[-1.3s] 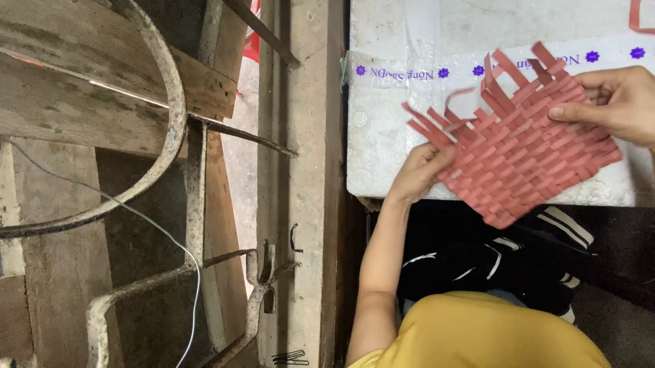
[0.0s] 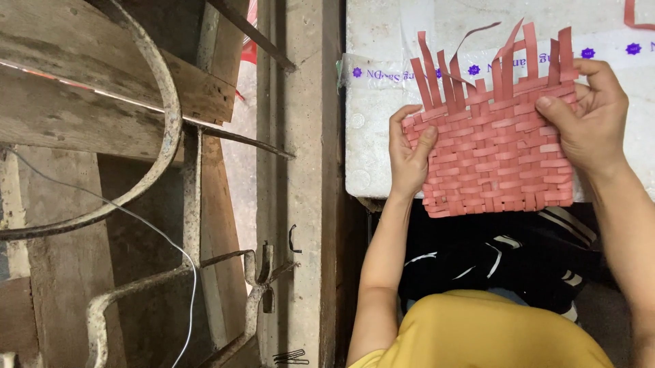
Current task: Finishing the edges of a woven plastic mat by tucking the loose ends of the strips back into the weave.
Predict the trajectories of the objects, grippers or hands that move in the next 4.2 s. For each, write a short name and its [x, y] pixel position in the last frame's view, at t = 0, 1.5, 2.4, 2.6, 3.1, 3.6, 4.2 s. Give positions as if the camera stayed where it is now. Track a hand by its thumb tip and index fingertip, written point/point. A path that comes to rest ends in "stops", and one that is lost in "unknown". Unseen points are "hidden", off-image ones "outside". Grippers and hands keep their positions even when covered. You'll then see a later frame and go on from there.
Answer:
left hand: [432, 127]/[419, 109] [474, 114]/[459, 93] [508, 111]/[491, 82] stops
right hand: [541, 99]/[566, 70] [497, 102]/[498, 90] [542, 100]/[536, 84] [546, 100]/[535, 87] [568, 90]/[561, 80] [546, 86]/[559, 103] [549, 96]/[555, 104]

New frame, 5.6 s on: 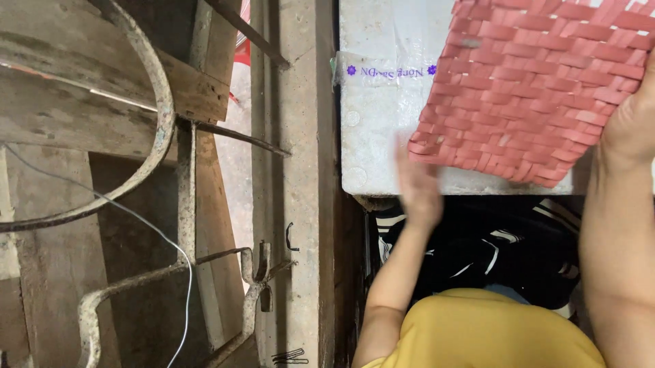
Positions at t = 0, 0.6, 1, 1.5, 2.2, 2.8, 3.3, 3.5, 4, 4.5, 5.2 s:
pink woven plastic mat: [530, 87] [489, 91] [481, 94] [508, 129] [543, 180] [538, 187] [533, 182] [532, 179] [524, 176] [526, 186] [498, 248]
left hand: [423, 168]/[399, 137] [493, 144]/[456, 108] [484, 144]/[460, 116] [487, 179]/[506, 172] [497, 124]/[525, 125] [516, 132]/[520, 131] [507, 128]/[516, 127] [509, 126]/[514, 125] [510, 129]/[513, 131] [511, 133]/[515, 135] [485, 197]/[477, 208]
right hand: outside/[653, 22] [620, 61]/[619, 70] [602, 66]/[614, 75] [613, 76]/[625, 79] [563, 118]/[583, 131] [536, 134]/[551, 92] [527, 126]/[533, 117] [523, 129]/[548, 126] [541, 135]/[527, 126] [524, 142]/[556, 142] [510, 199]/[508, 210]

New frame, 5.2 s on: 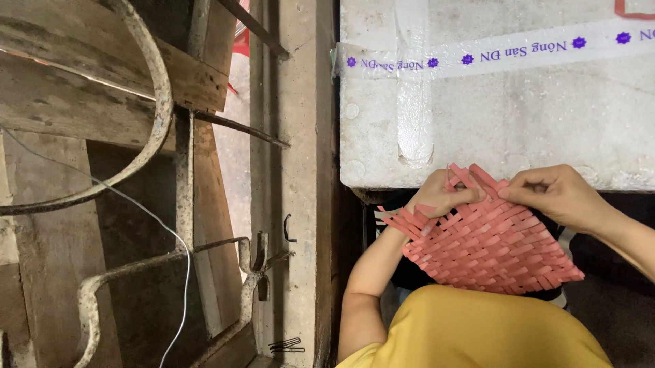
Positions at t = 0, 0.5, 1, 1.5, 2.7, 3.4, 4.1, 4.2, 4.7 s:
pink woven plastic mat: [489, 241] [498, 201] [492, 139] [491, 148] [488, 152] [490, 153] [492, 153] [494, 139] [475, 51]
left hand: [477, 192]/[468, 202] [490, 154]/[487, 157] [486, 68]/[476, 82] [490, 80]/[483, 87] [486, 76]/[485, 82] [482, 72]/[474, 92] [455, 58]/[483, 53] [432, 46]/[478, 30] [385, 133]/[455, 74]
right hand: [501, 193]/[500, 205] [516, 149]/[504, 153] [495, 70]/[502, 67] [497, 70]/[501, 67] [491, 76]/[499, 76] [492, 95]/[479, 87] [505, 96]/[508, 68] [521, 80]/[540, 42] [581, 5]/outside

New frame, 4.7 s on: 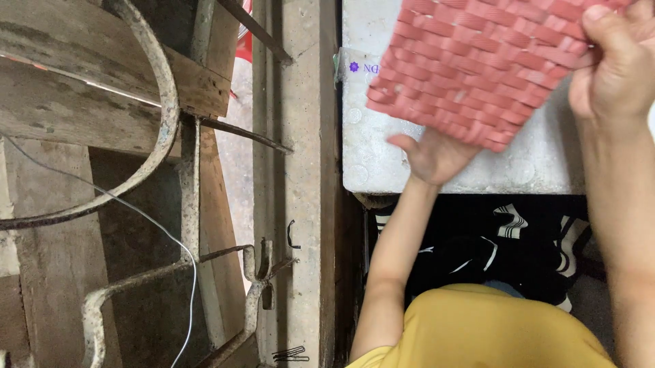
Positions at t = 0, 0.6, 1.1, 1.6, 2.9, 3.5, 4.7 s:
pink woven plastic mat: [481, 56] [449, 62] [413, 57] [383, 67] [413, 57] [418, 55] [411, 55]
left hand: [392, 138]/[461, 79] [444, 130]/[432, 84] [453, 113]/[428, 80] [441, 116]/[434, 100] [451, 120]/[456, 126] [452, 120]/[451, 103] [450, 122]/[439, 155]
right hand: [590, 11]/outside [566, 47]/[586, 22] [505, 87]/[527, 72] [482, 104]/[481, 101] [485, 109]/[500, 118] [495, 111]/[501, 112] [513, 106]/[499, 116]

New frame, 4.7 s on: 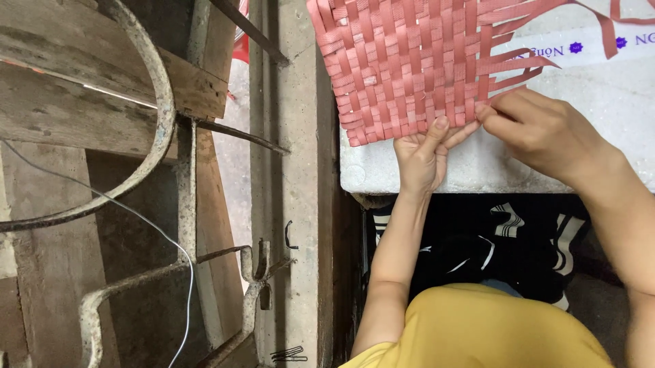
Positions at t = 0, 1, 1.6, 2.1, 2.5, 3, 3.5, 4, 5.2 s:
pink woven plastic mat: [404, 57] [418, 61] [415, 65] [428, 60] [417, 56] [427, 53] [470, 45] [495, 49] [457, 53]
left hand: [444, 123]/[433, 156] [457, 124]/[456, 145] [463, 122]/[458, 151] [480, 128]/[479, 118] [471, 126]/[467, 124] [468, 129]/[451, 108] [448, 127]/[456, 122] [450, 130]/[461, 124] [449, 143]/[441, 139]
right hand: [505, 107]/[491, 117] [502, 111]/[499, 115] [506, 102]/[501, 108] [509, 103]/[504, 111] [505, 108]/[498, 114] [495, 114]/[492, 119] [485, 127]/[476, 134] [473, 139]/[472, 133] [481, 142]/[470, 141]

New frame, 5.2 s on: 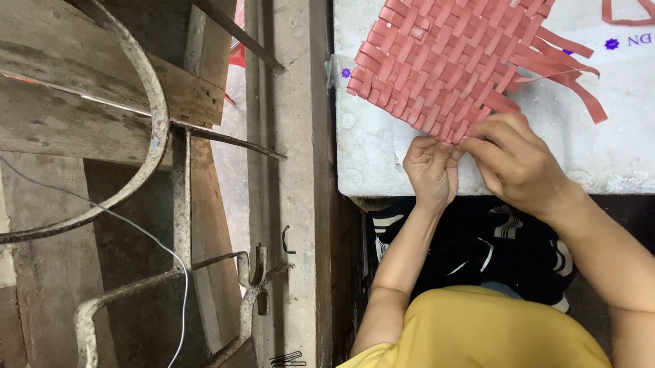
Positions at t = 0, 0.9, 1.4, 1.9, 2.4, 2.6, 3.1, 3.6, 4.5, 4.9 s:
pink woven plastic mat: [450, 56] [488, 54] [481, 50] [424, 61] [412, 66] [419, 69] [434, 68] [411, 89] [447, 68] [438, 87]
left hand: [445, 145]/[437, 141] [446, 144]/[442, 142] [448, 131]/[443, 114] [439, 124]/[437, 109] [444, 126]/[438, 117] [452, 128]/[445, 119] [460, 130]/[459, 136] [459, 129]/[439, 105] [437, 119]/[452, 100] [420, 118]/[443, 102]
right hand: [475, 144]/[464, 143] [461, 143]/[468, 127] [454, 142]/[461, 128] [461, 119]/[465, 127] [473, 151]/[495, 125] [472, 136]/[485, 125] [474, 139]/[486, 131] [491, 120]/[492, 130] [500, 154]/[493, 143] [499, 151]/[502, 146]

